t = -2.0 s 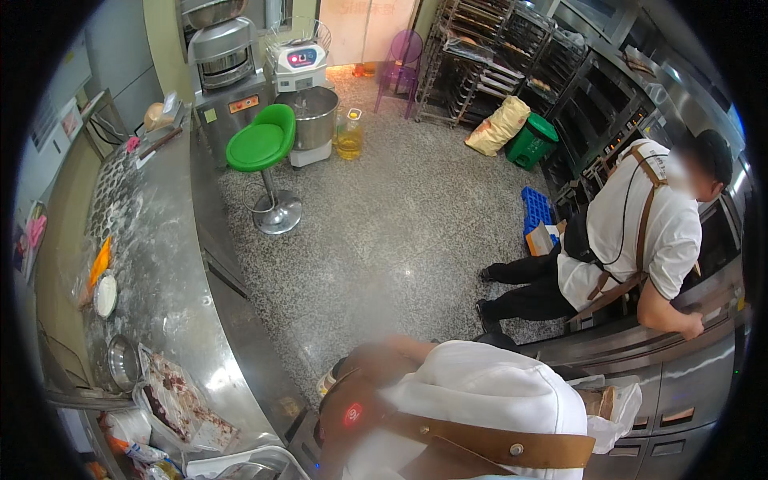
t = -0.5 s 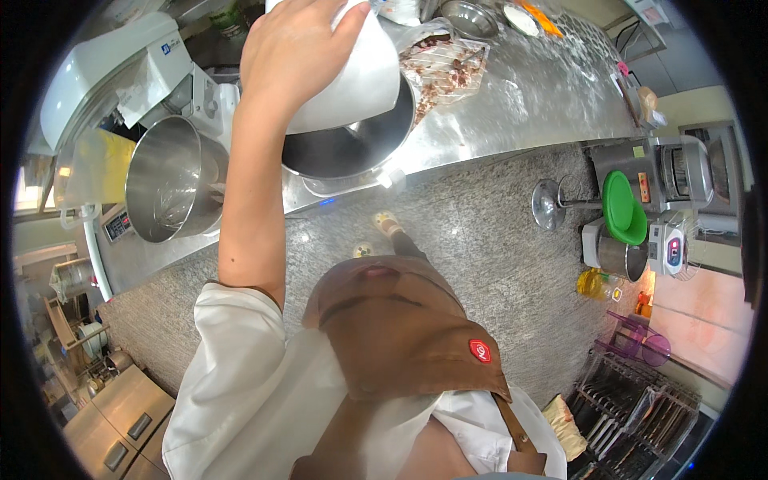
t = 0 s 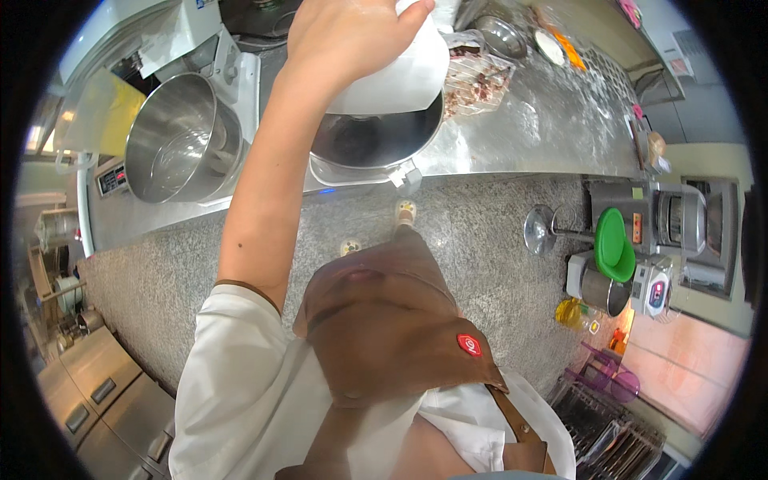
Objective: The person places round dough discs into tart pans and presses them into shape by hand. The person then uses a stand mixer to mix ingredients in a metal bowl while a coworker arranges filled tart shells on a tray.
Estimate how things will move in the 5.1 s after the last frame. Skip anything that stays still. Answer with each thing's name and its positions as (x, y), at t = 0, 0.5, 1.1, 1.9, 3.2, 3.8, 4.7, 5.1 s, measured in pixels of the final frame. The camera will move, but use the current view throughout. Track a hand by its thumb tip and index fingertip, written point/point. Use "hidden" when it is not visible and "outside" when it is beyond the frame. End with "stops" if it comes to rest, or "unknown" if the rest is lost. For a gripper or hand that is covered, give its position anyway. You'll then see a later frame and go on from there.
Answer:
left hand: (422, 6)/outside (396, 12)/outside (387, 2)/outside outside outside/(286, 5) outside/(279, 5) (332, 7)/(284, 24) outside/(304, 9)

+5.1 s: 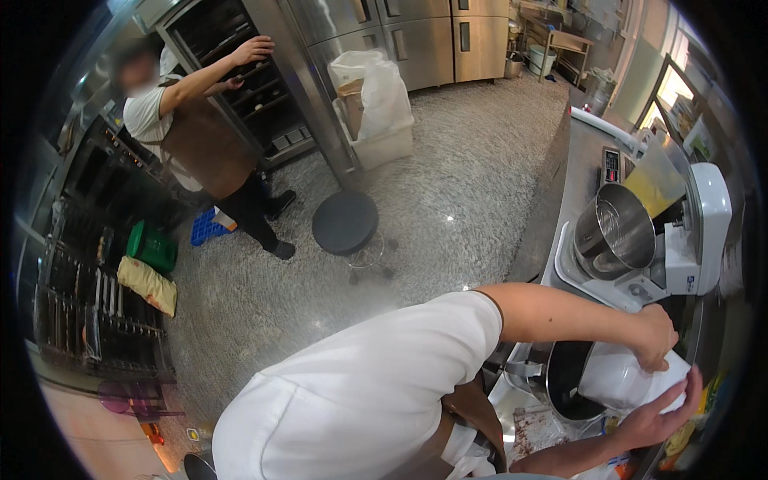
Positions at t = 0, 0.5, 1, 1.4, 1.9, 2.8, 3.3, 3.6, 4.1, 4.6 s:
left hand: (657, 366)/(657, 344) (642, 365)/(645, 357) (647, 366)/(655, 357) (649, 365)/(657, 353) (652, 361)/(662, 349) (652, 365)/(659, 353) (649, 365)/(652, 354) (652, 372)/(655, 360) (655, 356)/(662, 346) unknown
right hand: (685, 384)/(696, 371) (669, 323)/(660, 313) (673, 324)/(661, 313) (674, 321)/(661, 314) (675, 320)/(662, 315) (677, 321)/(663, 316) (675, 323)/(663, 316) (677, 327)/(665, 320) (677, 321)/(666, 317) (674, 322)/(663, 320)

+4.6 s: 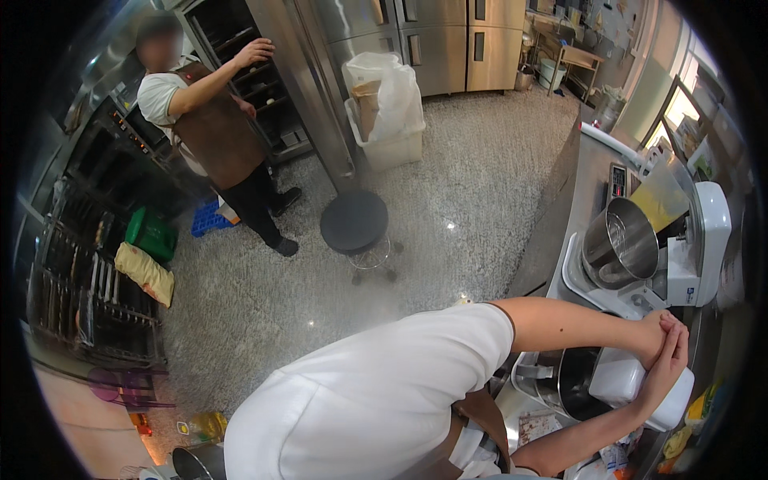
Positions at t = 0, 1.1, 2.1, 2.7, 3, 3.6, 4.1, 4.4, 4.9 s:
right hand: (677, 325)/(667, 324) (675, 322)/(664, 322) (676, 312)/(663, 320) (670, 303)/(667, 293) (661, 317)/(667, 305) (662, 313)/(667, 315) (664, 296)/(671, 301) (662, 290)/(670, 295) (667, 289)/(674, 295)

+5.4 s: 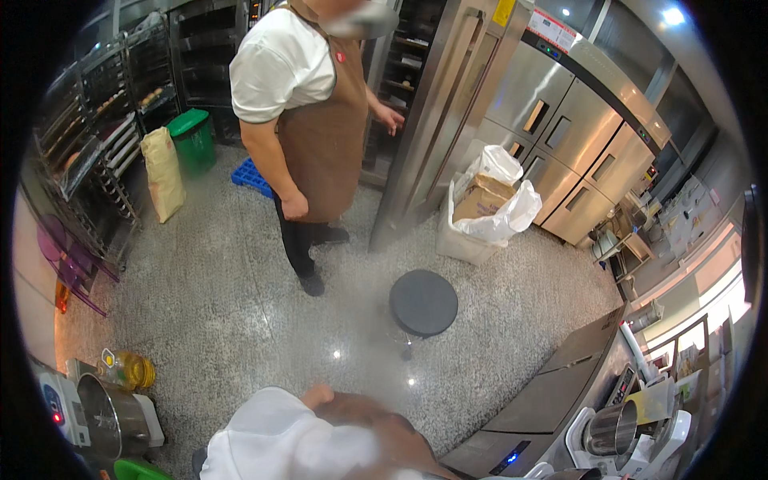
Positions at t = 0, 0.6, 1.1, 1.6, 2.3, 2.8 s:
left hand: (334, 393)/(328, 394) (331, 393)/(324, 394) (332, 395)/(324, 396) (328, 393)/(322, 392) (467, 412)/(486, 401) (495, 470)/(498, 463)
right hand: (632, 462)/(632, 467) (627, 466)/(625, 472) (625, 470)/(624, 476) (625, 474)/outside (620, 471)/(620, 477) (616, 478)/(621, 476)

